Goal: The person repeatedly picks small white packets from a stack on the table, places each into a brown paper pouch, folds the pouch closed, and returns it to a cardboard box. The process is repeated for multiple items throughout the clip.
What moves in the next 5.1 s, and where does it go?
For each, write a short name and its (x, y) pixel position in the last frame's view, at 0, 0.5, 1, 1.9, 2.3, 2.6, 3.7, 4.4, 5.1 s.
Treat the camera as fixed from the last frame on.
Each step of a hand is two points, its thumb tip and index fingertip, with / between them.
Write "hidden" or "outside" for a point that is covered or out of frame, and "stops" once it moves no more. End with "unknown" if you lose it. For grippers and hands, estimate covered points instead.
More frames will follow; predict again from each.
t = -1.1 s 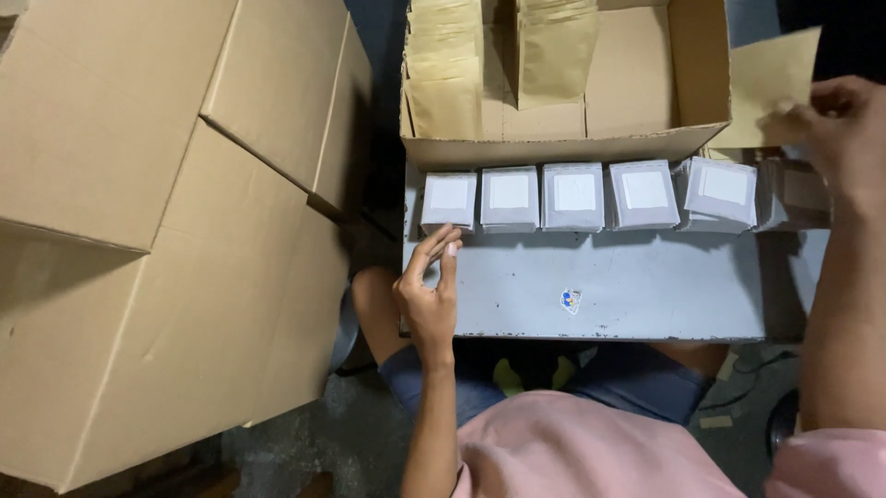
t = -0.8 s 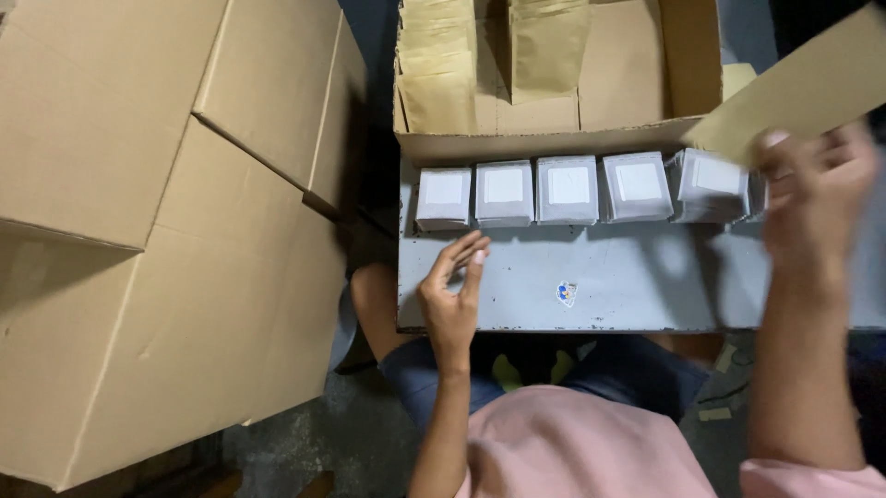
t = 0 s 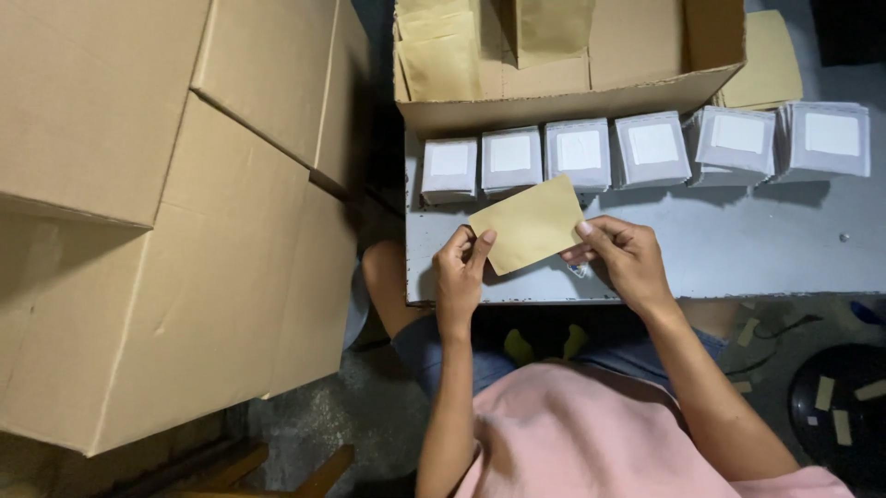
brown paper pouch: (529, 225) (550, 257) (528, 236) (525, 233) (529, 239) (529, 231) (527, 252) (514, 247) (444, 243)
left hand: (487, 234)/(489, 254) (497, 256)/(501, 245) (490, 247)/(486, 261) (484, 235)/(481, 251) (485, 237)/(487, 249) (484, 240)/(486, 249) (477, 237)/(478, 237) (455, 251)/(455, 240) (425, 249)/(404, 213)
right hand: (581, 224)/(571, 230) (587, 247)/(588, 248) (573, 238)/(596, 209) (561, 246)/(574, 225) (561, 238)/(577, 232) (560, 236)/(568, 225) (579, 255)/(556, 252) (567, 247)/(551, 255) (475, 292)/(464, 266)

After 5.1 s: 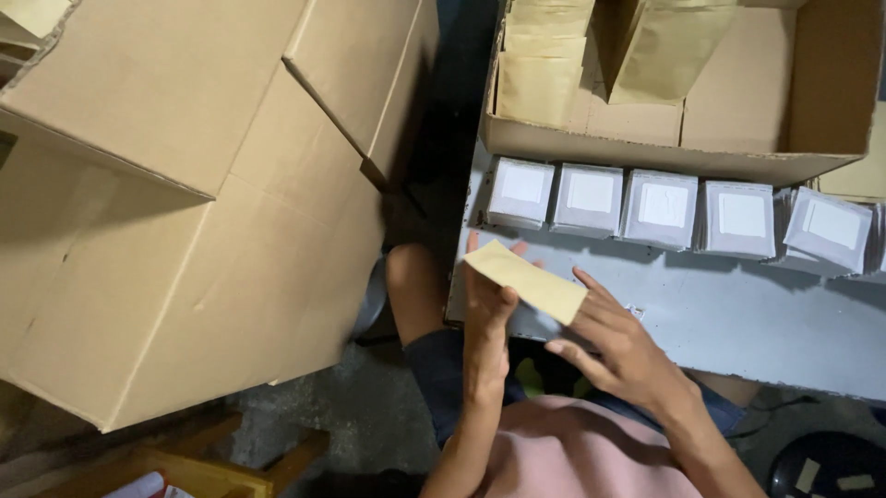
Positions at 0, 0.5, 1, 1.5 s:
brown paper pouch: (526, 281) (487, 270) (448, 272) (452, 268)
small white packet: (522, 187) (522, 187) (522, 187) (552, 190)
left hand: (516, 288)/(480, 235) (495, 282)/(440, 240) (442, 274)/(402, 256) (448, 268)/(405, 253)
right hand: (549, 339)/(542, 309) (542, 322)/(529, 291) (508, 222)/(503, 199) (567, 211)/(566, 199)

